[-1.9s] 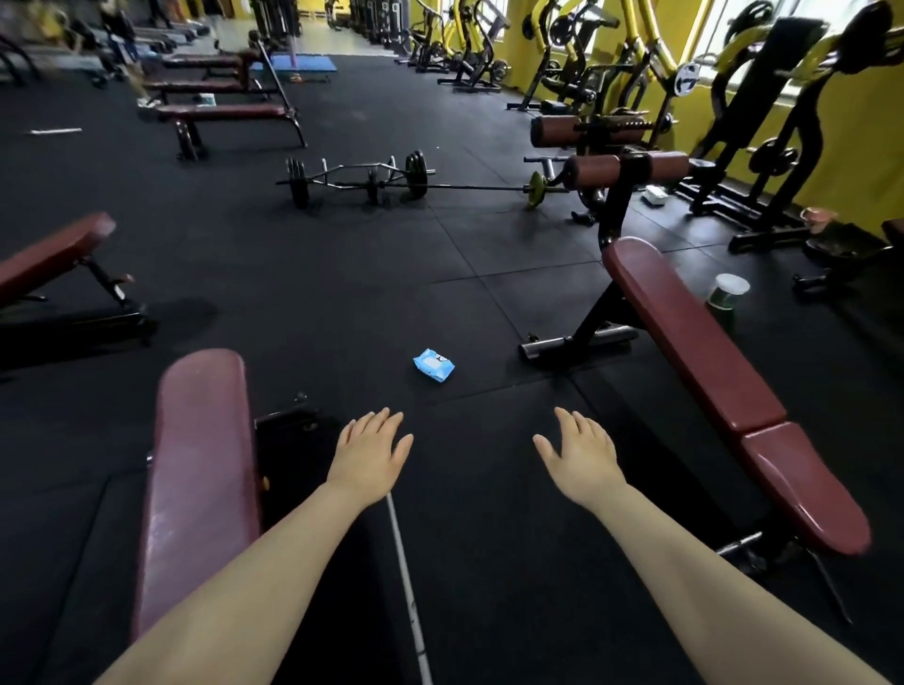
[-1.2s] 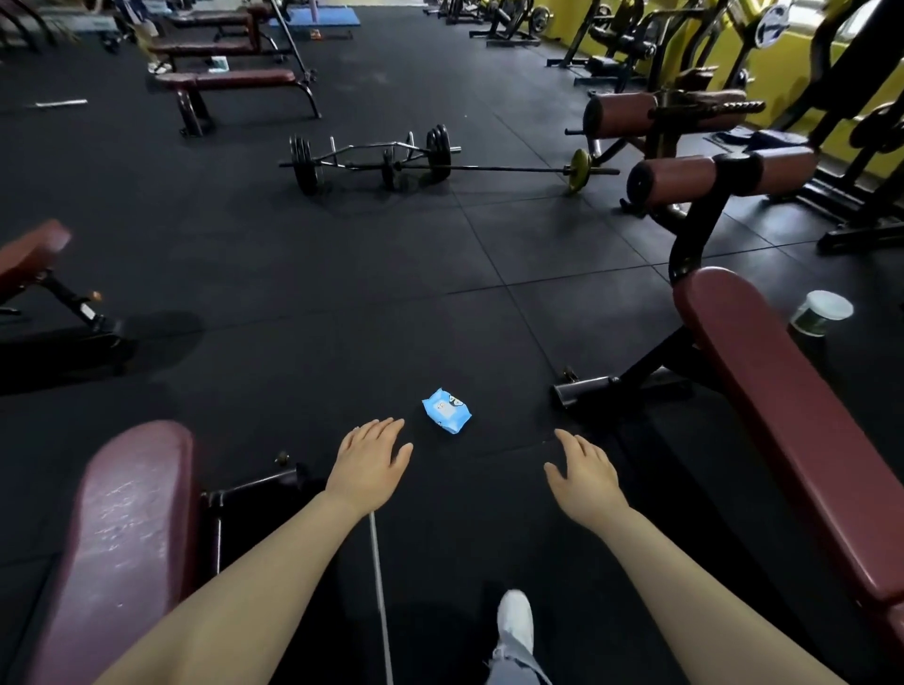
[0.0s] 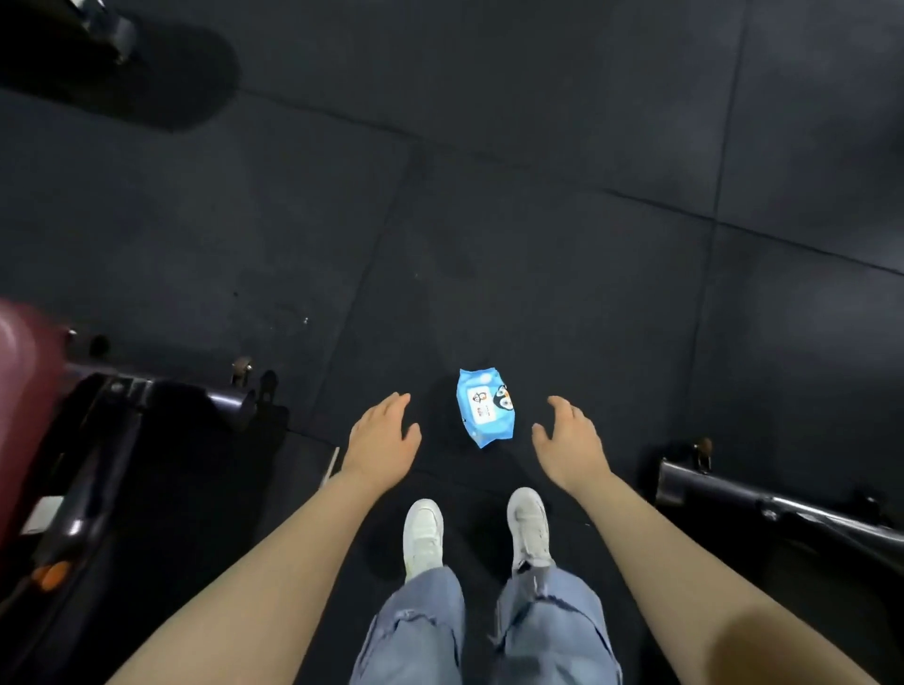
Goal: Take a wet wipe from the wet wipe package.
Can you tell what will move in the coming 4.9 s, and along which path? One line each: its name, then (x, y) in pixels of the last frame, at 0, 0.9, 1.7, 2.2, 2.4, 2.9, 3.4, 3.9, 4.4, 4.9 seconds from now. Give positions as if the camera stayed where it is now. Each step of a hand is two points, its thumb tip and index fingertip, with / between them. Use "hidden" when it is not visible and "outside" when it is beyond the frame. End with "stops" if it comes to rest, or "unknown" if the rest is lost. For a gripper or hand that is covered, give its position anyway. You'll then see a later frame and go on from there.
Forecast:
blue wet wipe package: (484, 407) (480, 401) (534, 356) (667, 295) (748, 301) (788, 598) hidden hidden hidden hidden
left hand: (413, 423)/(403, 392) (448, 428)/(445, 413) (488, 348)/(466, 335) (631, 243)/(578, 262) (648, 245)/(645, 254) (486, 461)/(546, 402) unknown
right hand: (536, 425)/(553, 399) (473, 410)/(488, 391) (555, 384)/(558, 350) (760, 339)/(738, 272) (868, 365)/(851, 290) outside unknown

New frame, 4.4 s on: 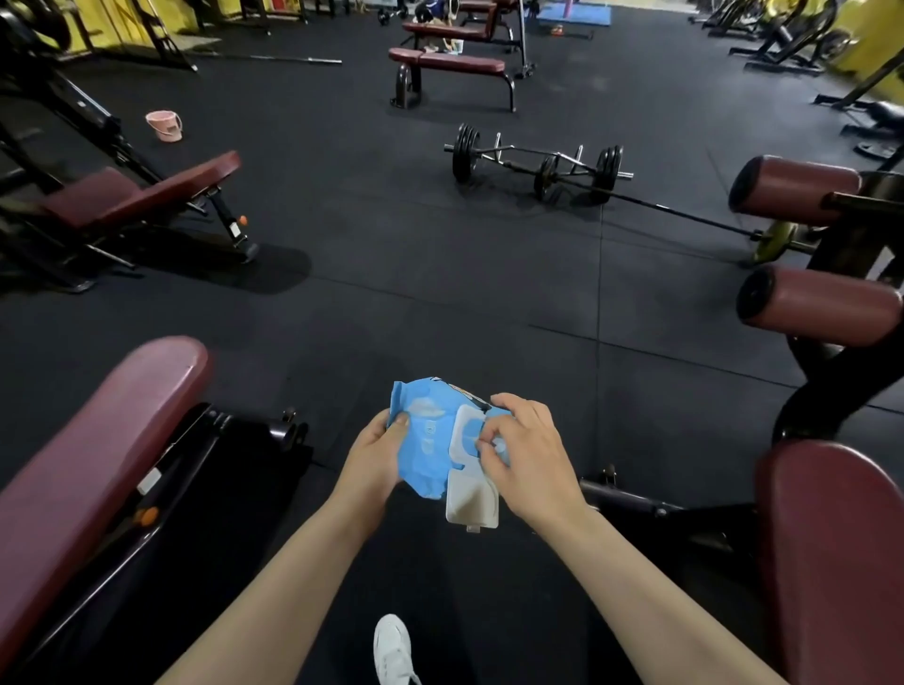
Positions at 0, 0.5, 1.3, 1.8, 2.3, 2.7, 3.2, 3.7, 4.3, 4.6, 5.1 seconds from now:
blue wet wipe package: (445, 436) (341, 471) (179, 483) (157, 503) (147, 512) (156, 510) (144, 490) (136, 488) (150, 488) (153, 495) (169, 511)
left hand: (406, 412)/(423, 410) (300, 441)/(319, 437) (123, 428)/(154, 431) (99, 448)/(141, 406) (149, 477)/(131, 492) (130, 493)/(143, 507) (110, 489)/(135, 492) (103, 489)/(128, 494) (116, 492)/(140, 502) (120, 498)/(141, 512) (133, 500)/(147, 542)
right hand: (482, 440)/(484, 448) (385, 470)/(389, 480) (187, 493)/(233, 473) (181, 495)/(188, 458) (162, 486)/(160, 436) (167, 496)/(170, 489) (161, 496)/(154, 503) (147, 496)/(145, 509) (160, 491)/(152, 505) (160, 499)/(154, 519) (178, 504)/(184, 522)

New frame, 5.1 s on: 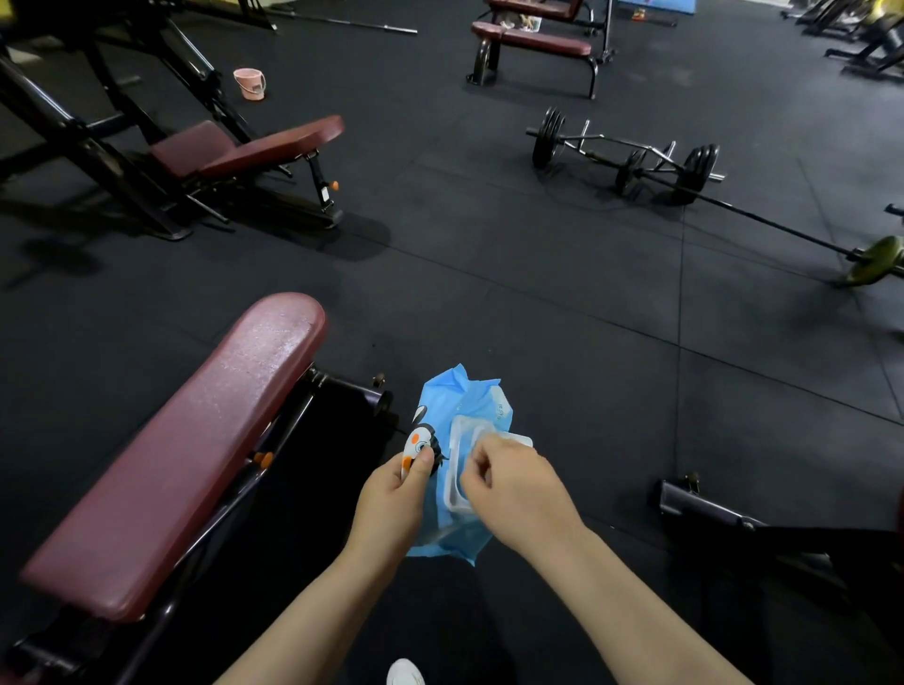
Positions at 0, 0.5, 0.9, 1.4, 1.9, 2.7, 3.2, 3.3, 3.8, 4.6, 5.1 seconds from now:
blue wet wipe package: (455, 460) (465, 462) (464, 445) (455, 453) (454, 451) (450, 442) (453, 453) (448, 453) (439, 437) (435, 431) (441, 447)
white wet wipe: hidden hidden (491, 442) (480, 438) (477, 435) (490, 430) (493, 444) (497, 435) (521, 391) (519, 509) (515, 486)
left hand: (426, 445)/(432, 486) (422, 432)/(451, 458) (419, 417)/(453, 442) (410, 421)/(442, 453) (409, 419)/(439, 452) (408, 417)/(419, 462) (414, 428)/(413, 477) (407, 427)/(419, 468) (387, 411)/(420, 441) (378, 413)/(412, 429) (439, 437)/(414, 427)
right hand: (473, 455)/(484, 472) (488, 450)/(505, 466) (515, 434)/(531, 446) (481, 464)/(485, 450) (485, 453)/(481, 451) (526, 410)/(517, 425) (515, 417)/(510, 426) (529, 403)/(523, 412) (601, 351)/(588, 354) (483, 410)/(481, 441) (474, 407)/(477, 427)

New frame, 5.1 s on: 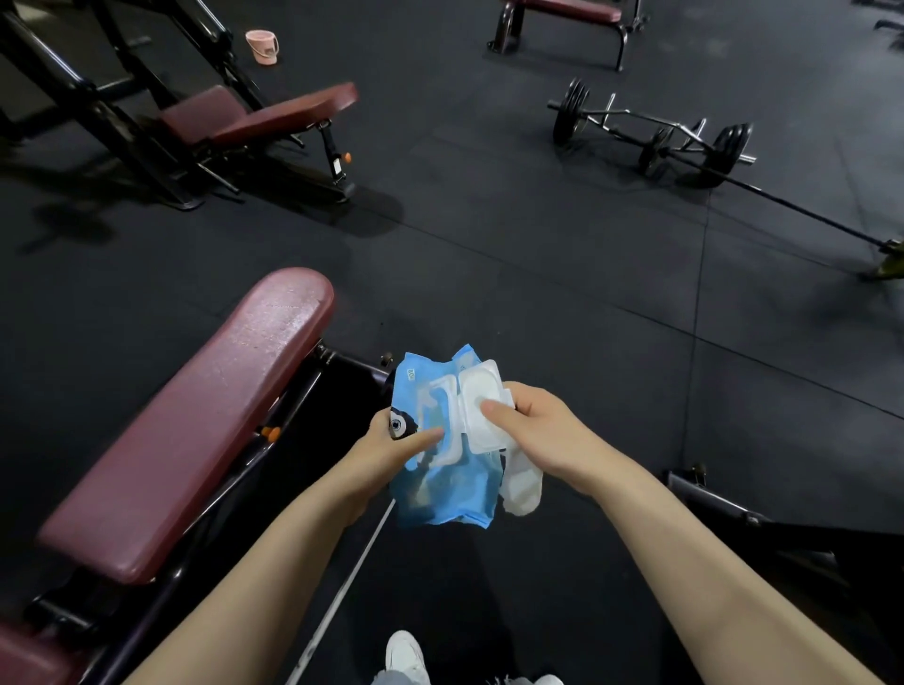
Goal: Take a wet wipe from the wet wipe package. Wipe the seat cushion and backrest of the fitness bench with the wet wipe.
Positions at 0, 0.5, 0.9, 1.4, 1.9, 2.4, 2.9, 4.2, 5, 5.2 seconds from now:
blue wet wipe package: (446, 439) (455, 449) (451, 456) (453, 445) (461, 445) (446, 481) (440, 507) stops
white wet wipe: (521, 483) (532, 490) (531, 511) (529, 524) (521, 520) (544, 488) (492, 450) (442, 451) (412, 367) (377, 331)
left hand: (444, 427)/(419, 414) (460, 429)/(444, 430) (459, 458)/(426, 416) (454, 455)/(436, 403) (456, 443)/(445, 406) (439, 453)/(405, 421) (493, 439)/(498, 428) (403, 429)/(405, 410) (378, 353)/(383, 368) (355, 326)/(367, 330)
right hand: (482, 399)/(484, 420) (493, 401)/(497, 422) (485, 423)/(499, 441) (466, 427)/(500, 427) (470, 435)/(474, 434) (520, 442)/(525, 419) (511, 419)/(501, 398) (472, 445)/(459, 423) (435, 349)/(438, 357) (392, 329)/(382, 331)

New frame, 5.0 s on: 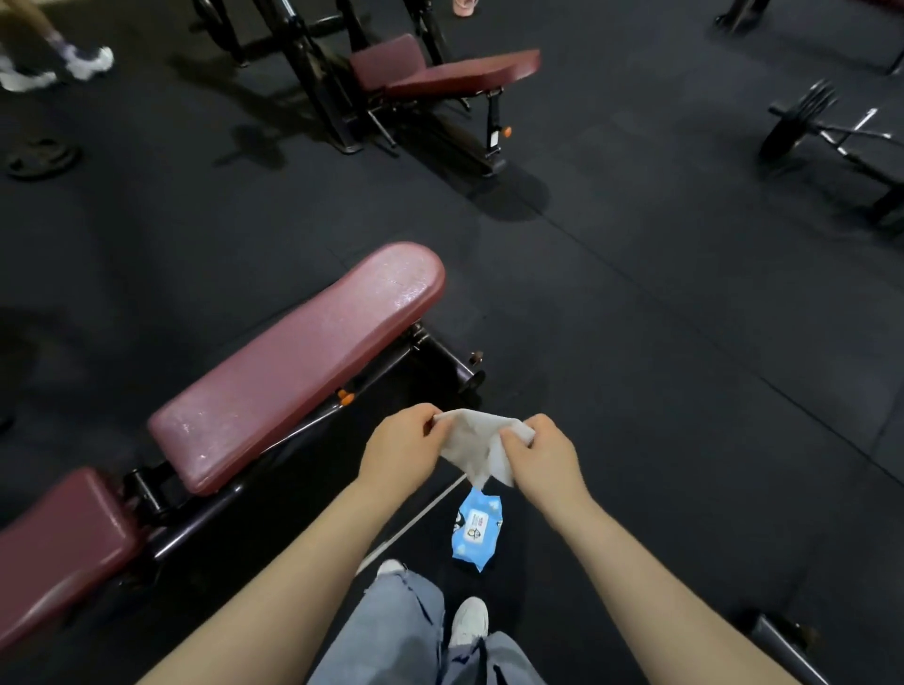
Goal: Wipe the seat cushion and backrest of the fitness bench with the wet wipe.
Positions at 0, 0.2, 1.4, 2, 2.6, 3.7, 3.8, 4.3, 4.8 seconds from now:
white wet wipe: (479, 442) (455, 382) (403, 268) (407, 240) (336, 287) (345, 294) (345, 299) (372, 262) (327, 321)
left hand: (446, 413)/(446, 431) (432, 372)/(444, 377) (327, 290)/(331, 286) (344, 293)/(339, 286) (303, 333)/(287, 327) (323, 345)/(314, 334) (326, 345)/(318, 336) (342, 342)/(326, 334) (341, 344)/(326, 337)
right hand: (513, 430)/(514, 440) (473, 384)/(462, 380) (412, 262)/(405, 267) (404, 243)/(406, 242) (343, 293)/(335, 294) (349, 300)/(356, 304) (350, 298)/(353, 294) (371, 263)/(377, 269) (333, 321)/(330, 324)

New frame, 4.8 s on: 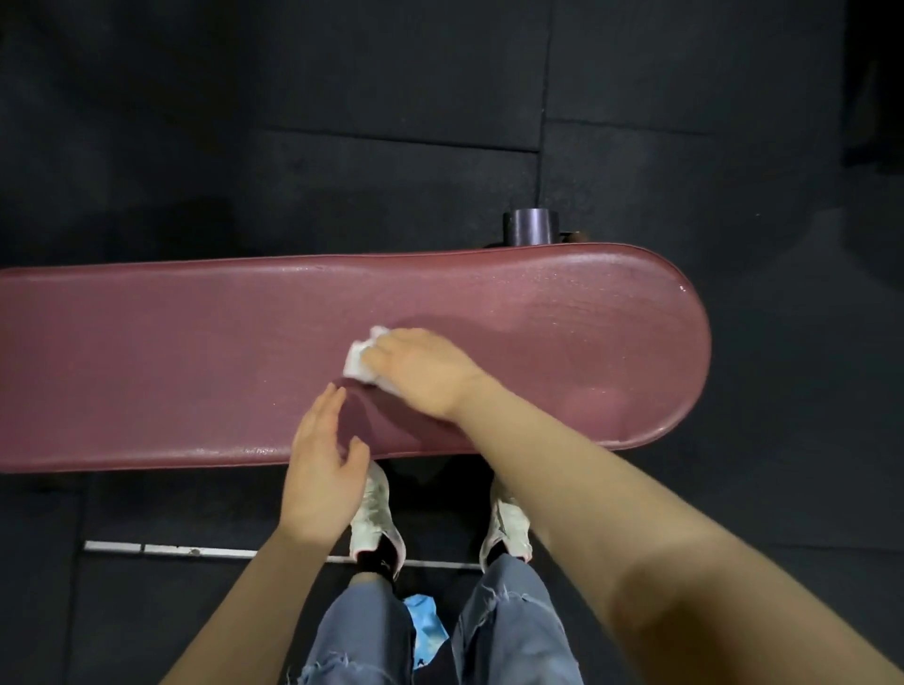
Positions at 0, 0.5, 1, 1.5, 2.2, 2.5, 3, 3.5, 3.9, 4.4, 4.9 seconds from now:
white wet wipe: (367, 357) (538, 298) (718, 384) (392, 378) (414, 420) (632, 396) (379, 434) (572, 415) (371, 474) (661, 421) (426, 432)
left hand: (353, 438)/(343, 385) (363, 455)/(349, 401) (357, 478)/(342, 421) (332, 493)/(317, 434) (338, 495)/(321, 434) (346, 497)/(331, 438) (327, 490)/(316, 444) (357, 486)/(348, 440) (330, 492)/(319, 447) (370, 481)/(358, 434) (324, 468)/(313, 421)
right hand: (378, 369)/(370, 365) (550, 323)/(546, 307) (730, 389)/(724, 384) (397, 402)/(371, 380) (420, 446)/(397, 428) (644, 409)/(635, 407) (406, 453)/(394, 440) (582, 441)/(568, 438) (395, 479)/(396, 478) (680, 432)/(682, 438) (445, 452)/(442, 451)

